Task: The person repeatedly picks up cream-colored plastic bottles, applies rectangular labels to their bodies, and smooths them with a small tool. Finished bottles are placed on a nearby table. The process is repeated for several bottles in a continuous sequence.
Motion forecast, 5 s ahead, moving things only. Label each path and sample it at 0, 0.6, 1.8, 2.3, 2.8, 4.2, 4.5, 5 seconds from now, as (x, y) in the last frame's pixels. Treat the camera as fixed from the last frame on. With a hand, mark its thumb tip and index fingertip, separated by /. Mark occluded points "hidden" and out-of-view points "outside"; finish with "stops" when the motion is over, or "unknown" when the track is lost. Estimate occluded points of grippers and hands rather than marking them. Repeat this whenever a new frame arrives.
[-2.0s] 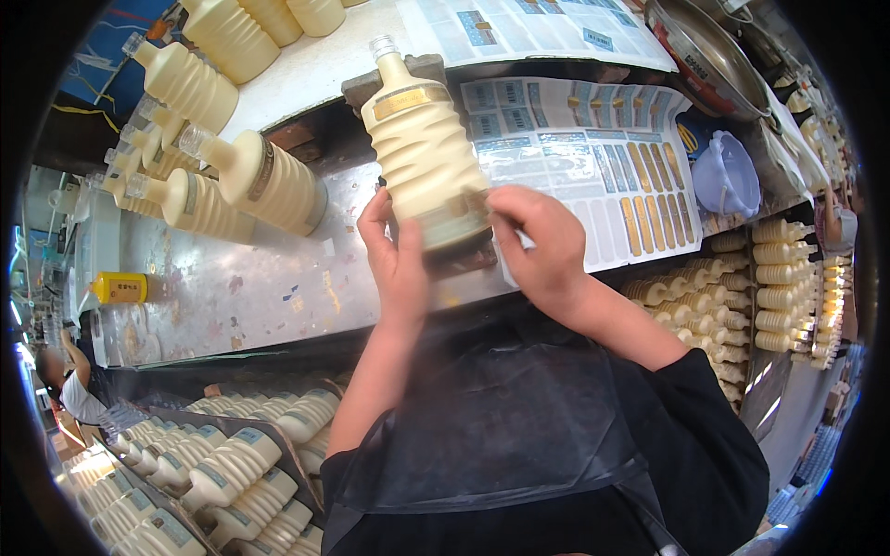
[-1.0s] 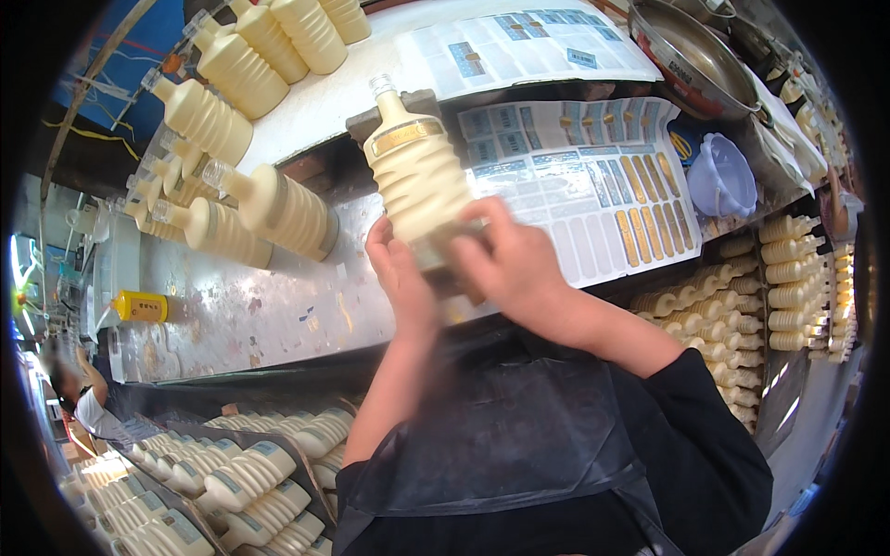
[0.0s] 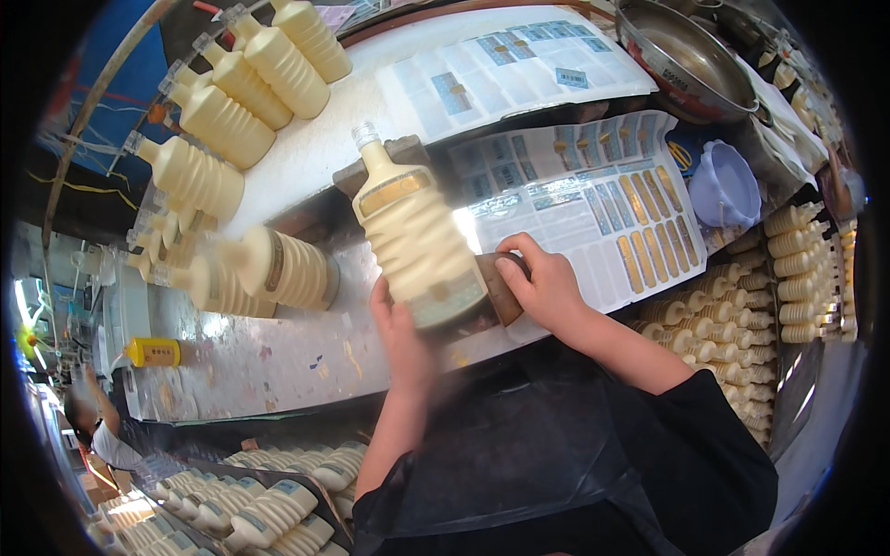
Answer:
brown flat scraper: (501, 285) hidden (509, 191) (596, 153) (607, 154) hidden hidden hidden
long blue strip label: hidden hidden hidden (557, 200) (557, 200) (570, 236) (570, 237) (577, 244)
left hand: (393, 299)/(386, 273) (430, 307)/(391, 276) (446, 301)/(402, 269) (454, 312)/(388, 264) (456, 308)/(392, 260) (556, 314)/(562, 297) (557, 306)/(558, 295) (555, 304)/(558, 296)
right hand: (504, 263)/(504, 252) (461, 328)/(446, 320) (490, 153)/(480, 163) (591, 105)/(574, 91) (590, 107)/(580, 84) (597, 292)/(591, 264) (598, 295)/(583, 255) (598, 293)/(587, 270)

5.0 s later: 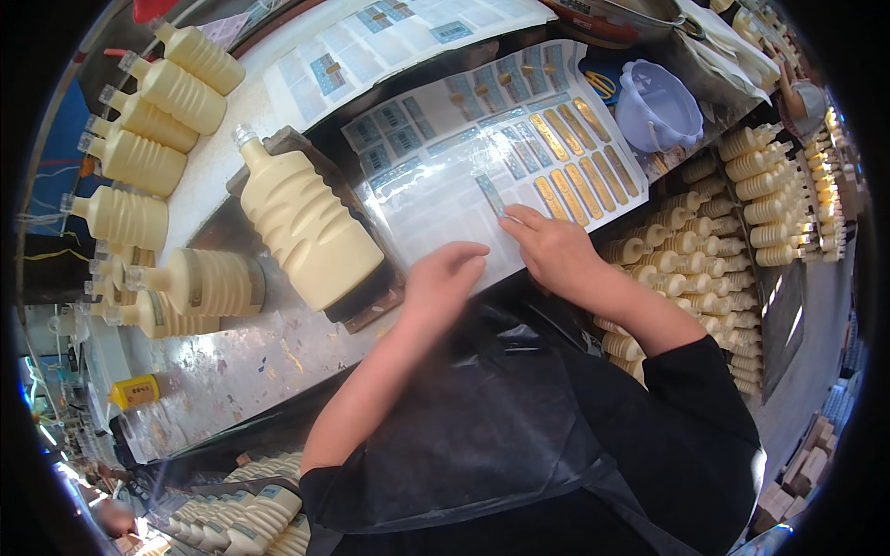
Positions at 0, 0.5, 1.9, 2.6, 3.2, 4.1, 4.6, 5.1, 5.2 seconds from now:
brown flat scraper: hidden hidden (447, 252) (352, 209) (347, 208) (503, 61) (570, 16) (357, 193) (361, 195)
long blue strip label: (491, 196) (498, 206) (360, 235) (283, 191) (288, 190) hidden hidden (287, 183) (292, 182)
left hand: (478, 263)/(482, 254) (500, 262)/(498, 227) (348, 258)/(346, 250) (250, 203)/(256, 198) (264, 202)/(261, 194) (290, 238)/(263, 209) (301, 226)/(271, 204) (262, 210)/(261, 194) (263, 202)/(265, 194)
right hand: (525, 243)/(507, 221) (514, 202)/(500, 187) (370, 223)/(375, 207) (296, 169)/(295, 139) (294, 167)/(294, 138) outside outside (299, 160)/(303, 139) (305, 162)/(308, 141)

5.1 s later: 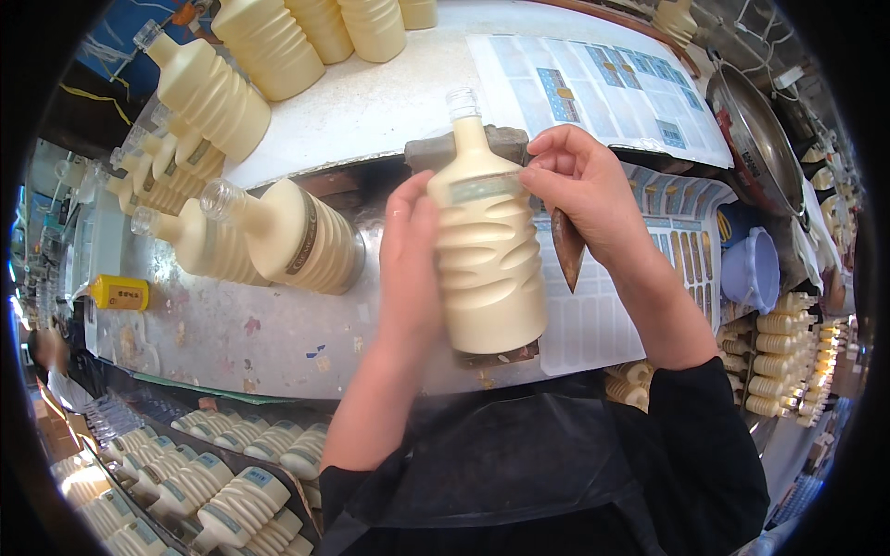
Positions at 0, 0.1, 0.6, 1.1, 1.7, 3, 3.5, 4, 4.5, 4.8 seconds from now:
brown flat scraper: (567, 249) (566, 252) (555, 248) (551, 258) (561, 256) (583, 252) (566, 286) (560, 273) (547, 263) (549, 270)
long blue strip label: (484, 186) (488, 187) (475, 190) (474, 191) (479, 190) (498, 192) (477, 194) (472, 194) stops
left hand: (444, 200)/(428, 172) (445, 189)/(432, 174) (435, 191)/(428, 175) (424, 190)/(428, 175) (426, 192)/(434, 171) (498, 243)/(444, 191) (471, 241)/(459, 195) (468, 234)/(436, 187) (415, 190)/(423, 177) (416, 191)/(424, 177)
right hand: (521, 175)/(527, 152) (523, 179)/(528, 156) (518, 176)/(524, 159) (506, 181)/(513, 168) (518, 179)/(513, 169) (545, 176)/(524, 179) (536, 204)/(510, 181) (525, 195)/(507, 174) (505, 179)/(504, 171) unknown

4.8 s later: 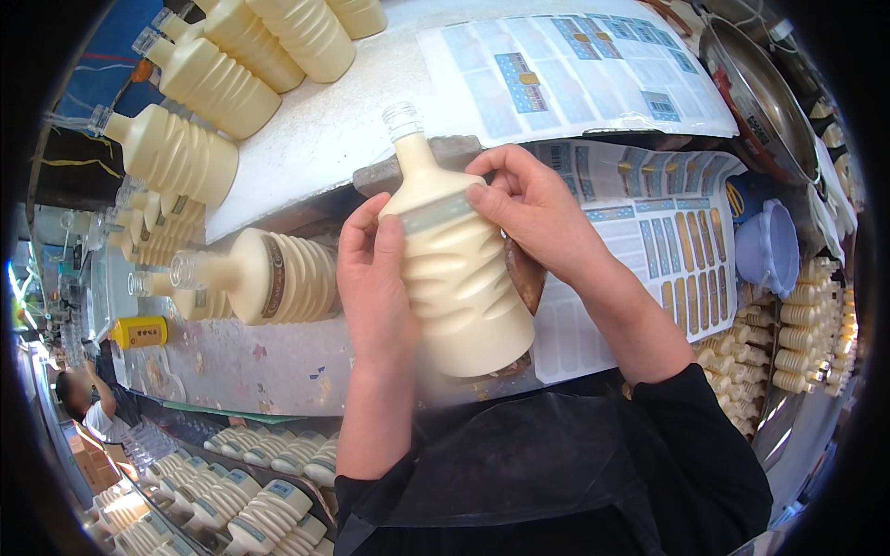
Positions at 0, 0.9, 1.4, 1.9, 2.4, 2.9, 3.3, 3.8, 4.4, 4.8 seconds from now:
brown flat scraper: (528, 283) (537, 309) (528, 282) (525, 283) (547, 319) (551, 303) (541, 264) (535, 260) (532, 255) (429, 195)
long blue strip label: (434, 213) (422, 218) (428, 212) (428, 214) (429, 215) (446, 207) (445, 207) (441, 208) (440, 208) (416, 219)
left hand: (378, 217)/(387, 199) (395, 247)/(379, 206) (379, 226)/(385, 201) (386, 224)/(386, 202) (421, 265)/(408, 220) (452, 267)/(403, 219) (398, 220)/(392, 202) (382, 217)/(386, 199) (365, 209)/(388, 197) (389, 213)/(392, 201)

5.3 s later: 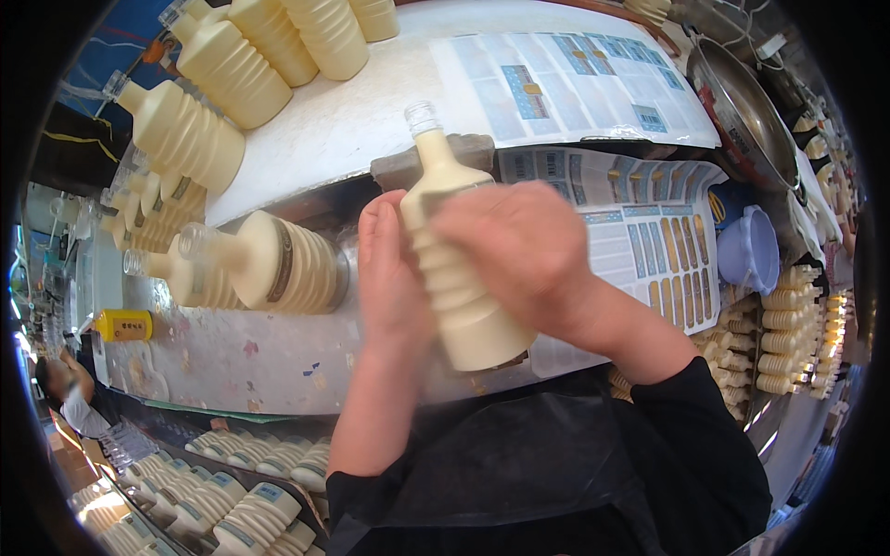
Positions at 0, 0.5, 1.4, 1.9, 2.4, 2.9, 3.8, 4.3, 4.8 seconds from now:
brown flat scraper: (452, 199) (428, 162) (477, 150) (445, 159) (496, 138) (415, 145) (547, 134) (611, 176) (628, 240)
left hand: (380, 207)/(405, 194) (367, 209)/(411, 192) (425, 205)/(413, 195) (486, 282)/(403, 205) (480, 283)/(383, 213) (501, 277)/(403, 214) (470, 289)/(397, 229) (459, 310)/(391, 248) (454, 323)/(401, 275)
right hand: (467, 238)/(454, 217) (457, 178)/(443, 142) (490, 145)/(485, 105) (469, 156)/(462, 118) (506, 142)/(502, 107) (434, 165)/(422, 124) (551, 129)/(542, 113) (618, 127)/(617, 121) (615, 179)/(612, 173)

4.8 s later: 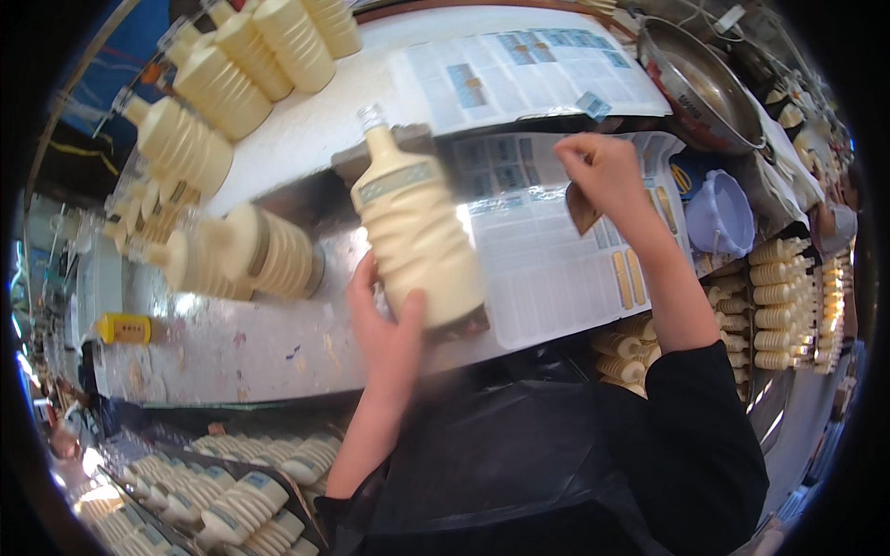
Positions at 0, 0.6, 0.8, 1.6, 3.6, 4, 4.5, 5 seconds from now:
brown flat scraper: (581, 208) (606, 158) (598, 183) (495, 374) (503, 330) (504, 330) (499, 330) (482, 239)
blue barcode label: (594, 106) (584, 99) (567, 127) (445, 281) (440, 289) stops
left hand: (415, 296)/(366, 255) (415, 302)/(378, 264) (419, 309)/(378, 269) (405, 271)/(381, 248) (424, 293)/(377, 259) (426, 294)/(376, 259) (436, 296)/(377, 259) (440, 297)/(377, 257)
right hand: (561, 152)/(558, 148) (598, 117)/(593, 102) (575, 134)/(572, 130) (467, 332)/(465, 318) (452, 285)/(470, 229) (453, 280)/(468, 230) (450, 280)/(469, 231) (483, 234)/(473, 213)

